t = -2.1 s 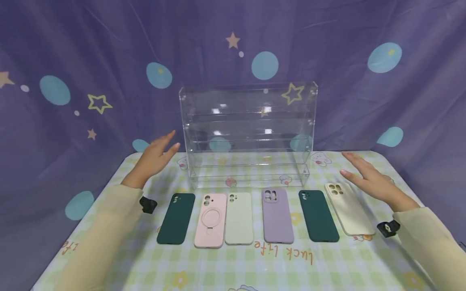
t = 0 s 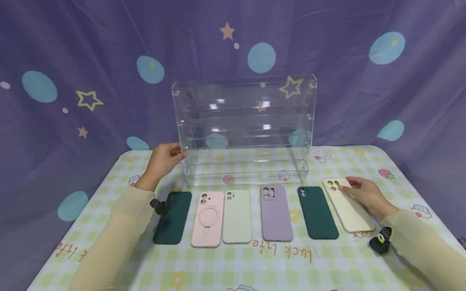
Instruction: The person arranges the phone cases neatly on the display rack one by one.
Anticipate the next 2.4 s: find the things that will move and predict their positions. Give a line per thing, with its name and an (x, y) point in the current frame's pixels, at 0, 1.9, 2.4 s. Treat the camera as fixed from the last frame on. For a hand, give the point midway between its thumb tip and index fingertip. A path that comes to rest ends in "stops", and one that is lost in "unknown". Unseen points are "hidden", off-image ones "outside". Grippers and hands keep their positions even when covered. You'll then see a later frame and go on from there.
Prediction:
cream phone case: (349, 205) (352, 183) hidden
right hand: (336, 182) (353, 161) unknown

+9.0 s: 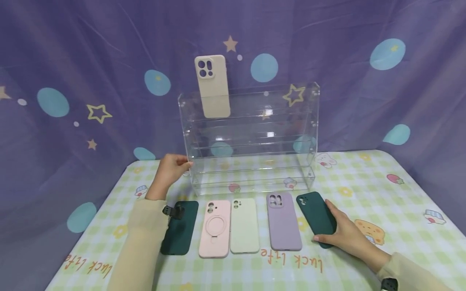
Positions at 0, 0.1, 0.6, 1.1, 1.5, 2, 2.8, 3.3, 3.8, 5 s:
dark green phone case: (319, 218) (319, 218) (321, 215) (321, 213) (323, 214) (329, 217) (313, 175) (312, 140) (308, 99) hidden
right hand: (314, 217) (315, 217) (317, 214) (317, 212) (321, 206) (328, 205) (320, 171) (322, 139) (314, 101) unknown

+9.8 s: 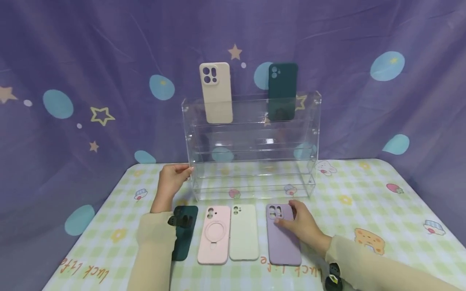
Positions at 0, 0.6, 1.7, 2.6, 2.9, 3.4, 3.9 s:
lavender phone case: (283, 234) (281, 233) (288, 230) (266, 181) (251, 153) (227, 111) hidden
right hand: (277, 211) (270, 219) (278, 212) (270, 174) (257, 147) (233, 107) unknown

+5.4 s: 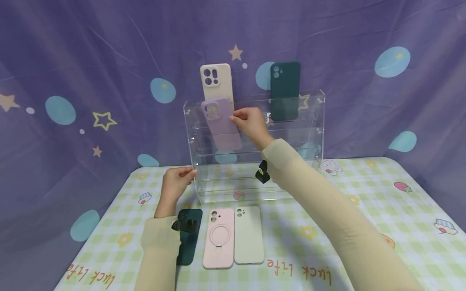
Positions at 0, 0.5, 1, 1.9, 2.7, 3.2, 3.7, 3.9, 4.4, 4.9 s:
pale mint phone case: (249, 234) (249, 234) (249, 234) (249, 234) (248, 234) (247, 235) (248, 234) (248, 234) (255, 229) (257, 228)
right hand: (225, 117) (227, 121) (232, 122) (243, 168) (248, 221) (241, 236) (239, 239) (242, 239) (252, 230) (247, 215)

